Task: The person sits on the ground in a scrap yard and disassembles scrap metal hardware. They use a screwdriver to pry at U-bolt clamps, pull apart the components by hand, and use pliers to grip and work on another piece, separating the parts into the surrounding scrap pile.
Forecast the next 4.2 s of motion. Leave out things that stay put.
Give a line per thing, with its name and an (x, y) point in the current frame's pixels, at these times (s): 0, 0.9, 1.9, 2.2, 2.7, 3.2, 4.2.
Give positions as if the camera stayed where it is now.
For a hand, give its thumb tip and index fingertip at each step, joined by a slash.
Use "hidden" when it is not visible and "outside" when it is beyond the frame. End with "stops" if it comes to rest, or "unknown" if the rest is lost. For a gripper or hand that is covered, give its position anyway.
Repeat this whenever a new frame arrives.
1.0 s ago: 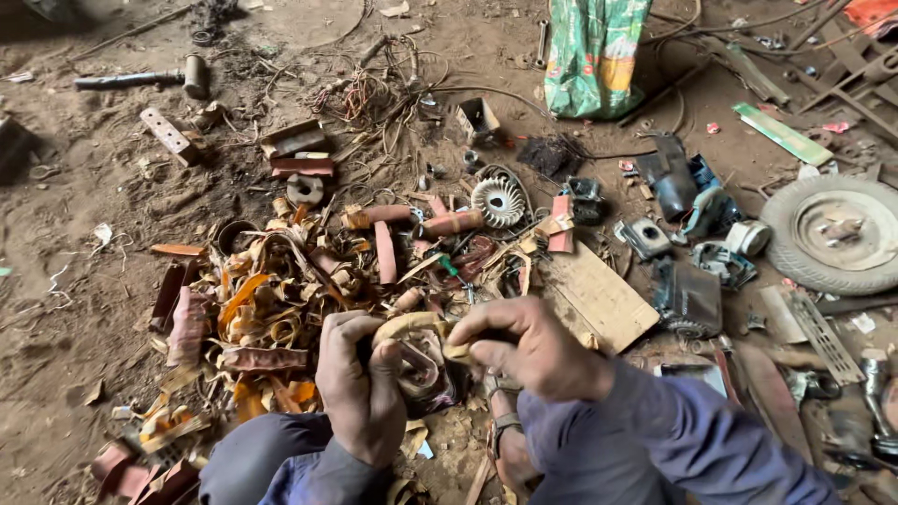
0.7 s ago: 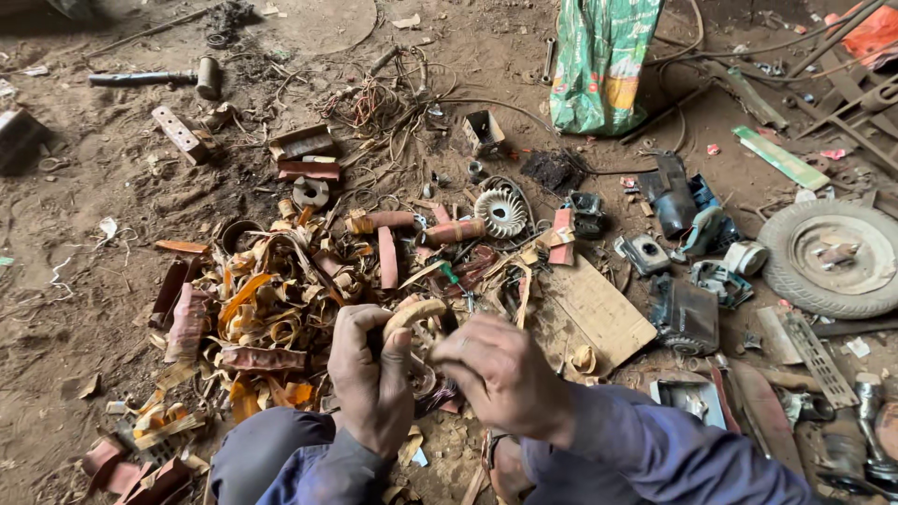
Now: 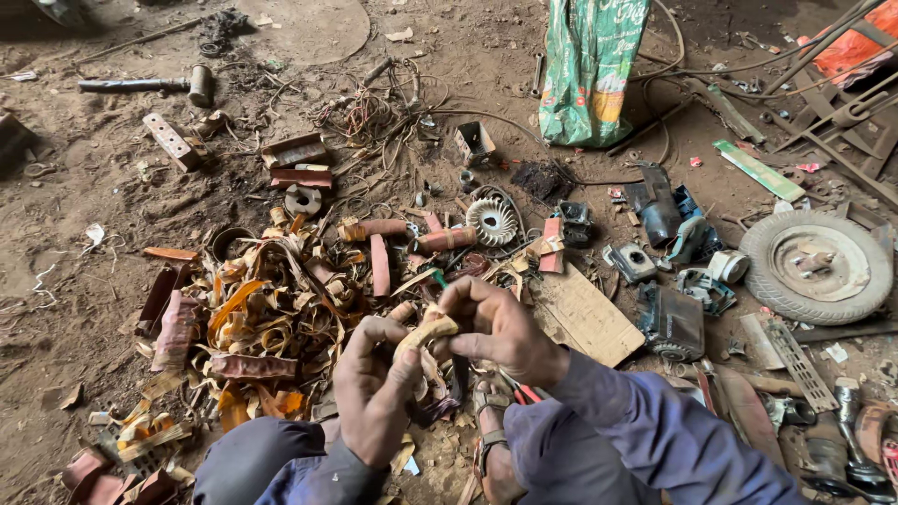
tape-wrapped copper wire coil: (432, 348) (448, 354) (452, 381) (451, 393) (436, 361) (444, 342) (452, 350)
left hand: (414, 346)/(410, 335) (427, 365)/(423, 356) (435, 373)/(450, 381) (425, 373)/(448, 380) (409, 364)/(401, 352) (421, 356)/(419, 332) (427, 353)/(423, 340)
right hand: (443, 345)/(438, 310) (447, 345)/(445, 325) (444, 389)/(450, 375) (469, 400)/(451, 366) (445, 353)/(436, 352) (447, 342)/(437, 329) (453, 336)/(452, 321)

